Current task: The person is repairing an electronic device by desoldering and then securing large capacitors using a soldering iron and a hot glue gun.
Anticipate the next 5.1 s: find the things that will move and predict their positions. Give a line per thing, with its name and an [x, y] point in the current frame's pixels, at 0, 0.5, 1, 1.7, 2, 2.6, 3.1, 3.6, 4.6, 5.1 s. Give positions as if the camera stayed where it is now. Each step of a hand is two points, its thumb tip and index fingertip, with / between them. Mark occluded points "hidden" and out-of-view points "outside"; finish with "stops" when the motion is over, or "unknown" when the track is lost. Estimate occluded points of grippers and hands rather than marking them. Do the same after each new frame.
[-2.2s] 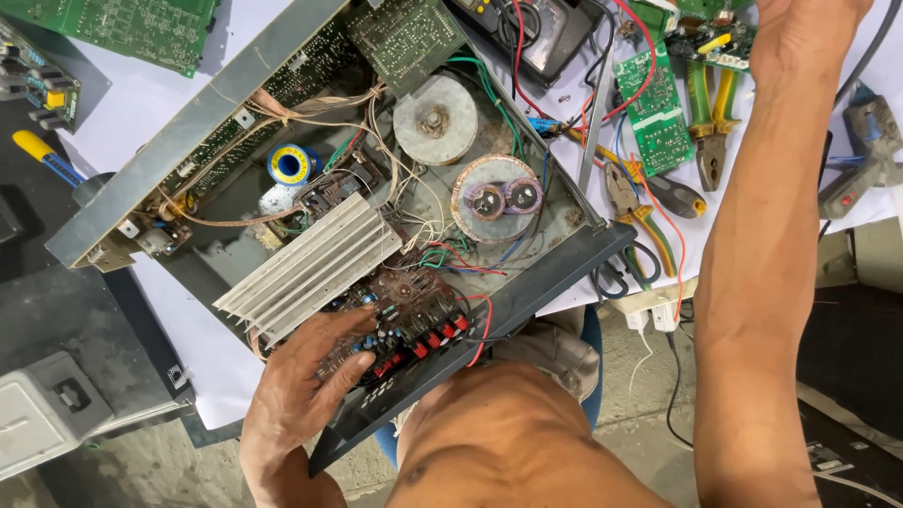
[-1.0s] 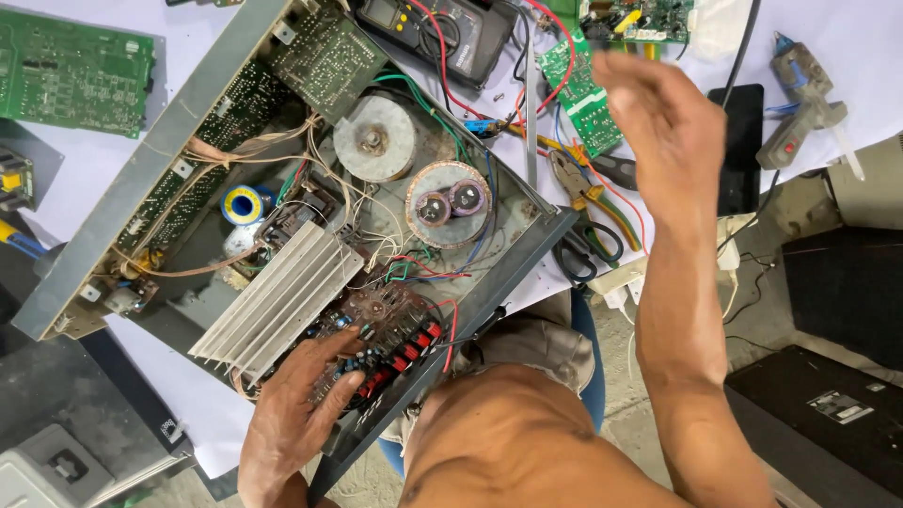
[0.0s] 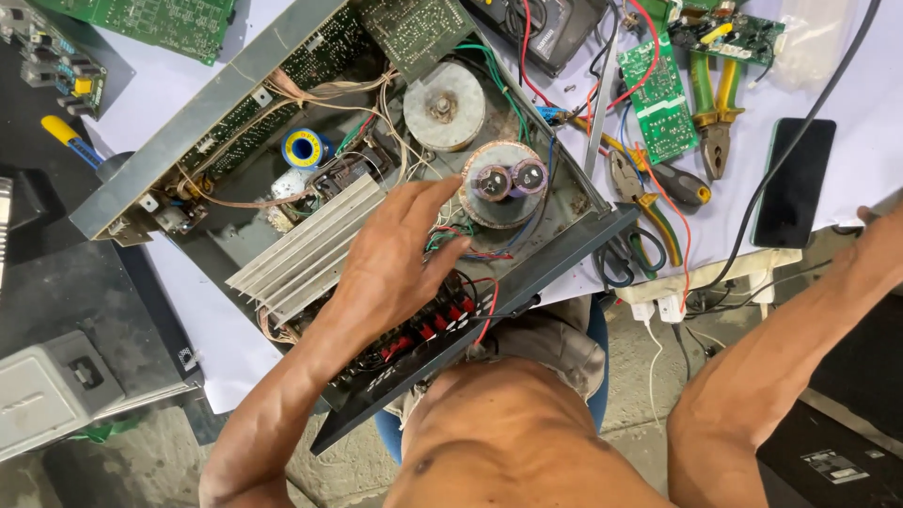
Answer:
gray hot glue gun: [892, 207] [867, 281] [731, 230] [666, 231] [682, 234] [673, 239] [657, 259] [611, 276] stops
large purple capacitor: [491, 182] [491, 182] [496, 184] [472, 193] [469, 177] [476, 189] [455, 175] [494, 213] [500, 219] [498, 220]
left hand: [465, 242]/[458, 181] [504, 220]/[494, 132] [509, 218]/[505, 140] [488, 217]/[483, 171] [485, 200]/[477, 155] [495, 216]/[481, 161] [472, 206]/[461, 154] [501, 242]/[500, 189] [510, 249]/[509, 196] [506, 248]/[505, 196]
right hand: outside/[898, 180] outside/[869, 225] [693, 251]/[718, 209] [646, 263]/[659, 213] [654, 264]/[673, 215] [647, 273]/[664, 224] [627, 284]/[644, 264] [591, 298]/[606, 270] [586, 292]/[598, 276] [586, 292]/[601, 279]

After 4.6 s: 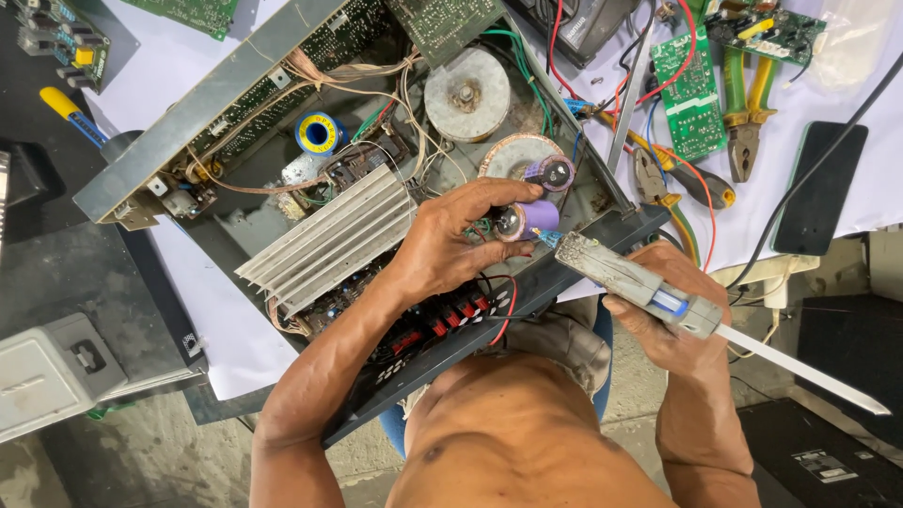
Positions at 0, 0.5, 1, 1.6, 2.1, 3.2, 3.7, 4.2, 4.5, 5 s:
gray hot glue gun: [631, 279] [633, 281] [635, 281] [635, 280] [637, 281] [642, 280] [686, 267] [632, 277] stops
large purple capacitor: [526, 220] [525, 221] [521, 222] [518, 221] [517, 221] [516, 222] [508, 212] [520, 224] stops
left hand: [533, 250]/[535, 196] [529, 249]/[532, 195] [527, 247]/[527, 194] [524, 248]/[525, 194] [524, 249]/[524, 197] [521, 254]/[522, 195] [519, 238]/[516, 187] [529, 251]/[531, 195] stops
right hand: [608, 297]/[621, 281] [608, 298]/[624, 284] [611, 296]/[629, 284] [612, 297]/[629, 291] [614, 295]/[631, 291] [621, 298]/[639, 289] [660, 293]/[666, 253] [608, 298]/[623, 274] [606, 299]/[619, 278] [609, 301]/[621, 283]

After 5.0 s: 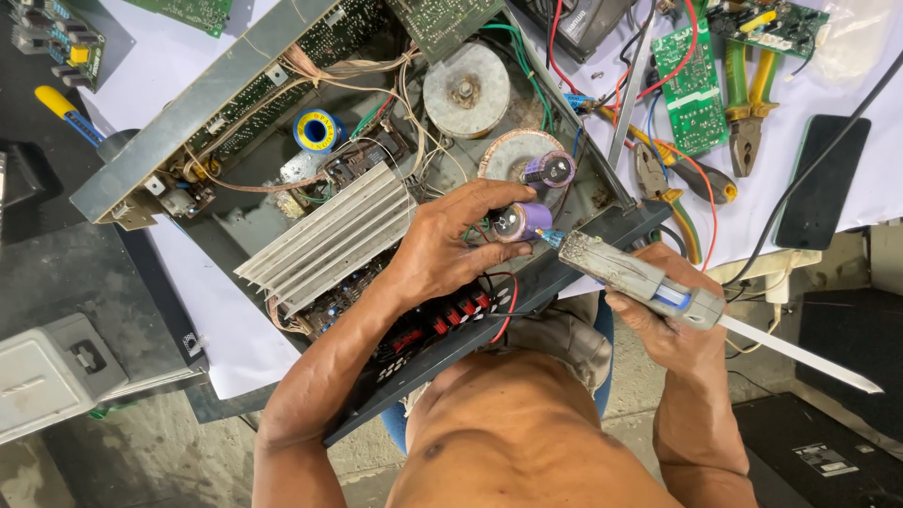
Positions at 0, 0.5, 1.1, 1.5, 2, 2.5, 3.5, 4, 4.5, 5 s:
gray hot glue gun: [635, 277] [639, 277] [645, 279] [663, 261] outside outside hidden hidden outside [897, 209]
large purple capacitor: [521, 222] [518, 223] [513, 219] [497, 220] [485, 179] [491, 190] [500, 199] [492, 200] [497, 200] [499, 206]
left hand: [531, 248]/[533, 193] [527, 251]/[528, 195] [519, 251]/[518, 191] [488, 252]/[500, 184] [488, 203]/[478, 151] [493, 217]/[485, 161] [503, 222]/[496, 166] [496, 223]/[487, 169] [503, 226]/[494, 166] [510, 230]/[499, 172]
right hand: [611, 297]/[624, 279] [617, 301]/[627, 285] [622, 296]/[628, 286] [642, 288]/[657, 246] outside outside/[890, 231] unknown

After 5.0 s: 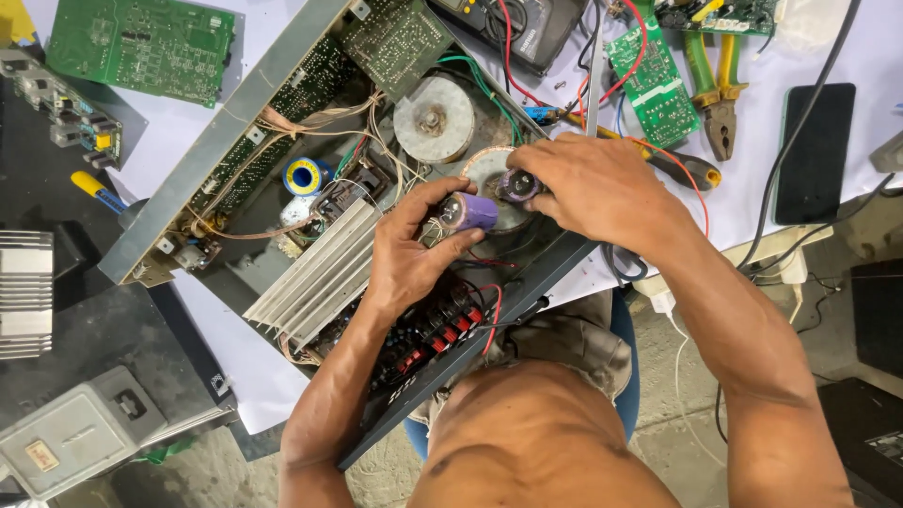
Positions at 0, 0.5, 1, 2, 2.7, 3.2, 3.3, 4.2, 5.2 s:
large purple capacitor: [467, 213] [462, 235] [466, 237] [473, 238] stops
large purple capacitor: [519, 185] [548, 207] [522, 229] stops
left hand: [481, 235]/[462, 182] [484, 265]/[467, 200] [488, 271]/[471, 204] [492, 271]/[480, 201] [493, 273]/[481, 207] [492, 270]/[480, 207] [492, 271]/[480, 206] [498, 270]/[484, 212] [498, 264]/[485, 211]
right hand: [531, 210]/[517, 165] [552, 241]/[539, 185] [528, 258]/[501, 201] [529, 260]/[497, 197] [527, 260]/[500, 201] stops

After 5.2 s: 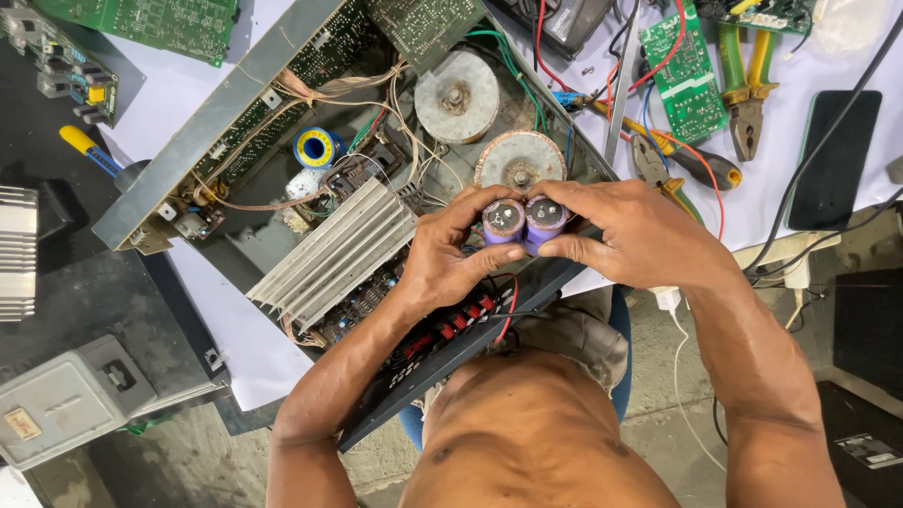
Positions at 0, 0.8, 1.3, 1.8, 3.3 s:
large purple capacitor: [504, 222] [505, 219] [505, 228] [504, 196] [508, 188]
large purple capacitor: [545, 222] [546, 219] [548, 221] [540, 184] [545, 181]
left hand: [525, 250]/[514, 195] [524, 246]/[514, 192] [525, 256]/[515, 193] [509, 214]/[512, 166] [501, 207]/[499, 155]
right hand: [547, 247]/[533, 187] [543, 246]/[533, 184] [543, 252]/[535, 188] [541, 207]/[539, 164] [539, 199]/[533, 152]

